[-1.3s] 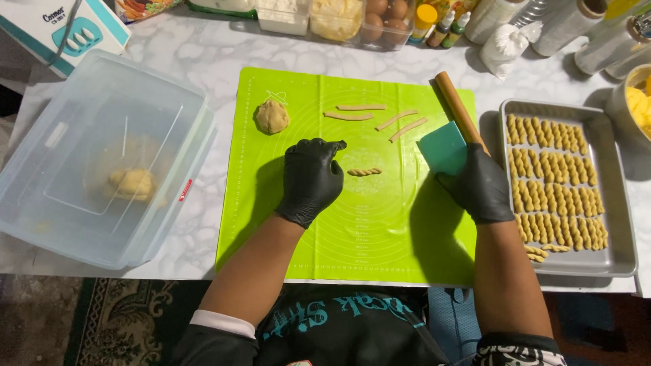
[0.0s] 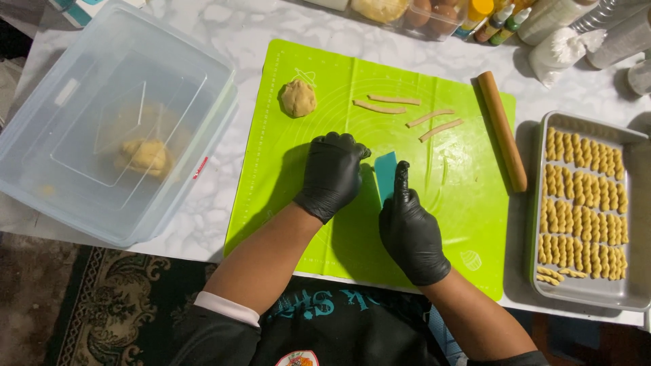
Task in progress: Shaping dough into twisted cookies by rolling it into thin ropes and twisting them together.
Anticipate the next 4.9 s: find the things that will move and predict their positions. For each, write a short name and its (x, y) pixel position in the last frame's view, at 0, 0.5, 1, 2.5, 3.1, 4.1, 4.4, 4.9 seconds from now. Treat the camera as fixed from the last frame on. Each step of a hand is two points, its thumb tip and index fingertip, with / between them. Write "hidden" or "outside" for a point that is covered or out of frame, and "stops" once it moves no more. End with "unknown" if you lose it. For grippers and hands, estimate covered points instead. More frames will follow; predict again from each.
teal plastic dough scraper: (386, 177) (384, 173) (404, 170) (462, 149) (487, 157) (477, 161) (486, 169) (486, 169)
left hand: (355, 165)/(360, 156) (351, 162)/(361, 156) (354, 138)/(354, 134) (325, 116)/(311, 93) (382, 174)/(384, 160) (374, 173)/(375, 165) stops
right hand: (391, 209)/(395, 179) (390, 201)/(398, 159) (407, 191)/(434, 147) (445, 168)/(488, 126) (488, 169)/(506, 142) (461, 165)/(464, 153) (434, 169)/(433, 149) (397, 176)/(398, 168)

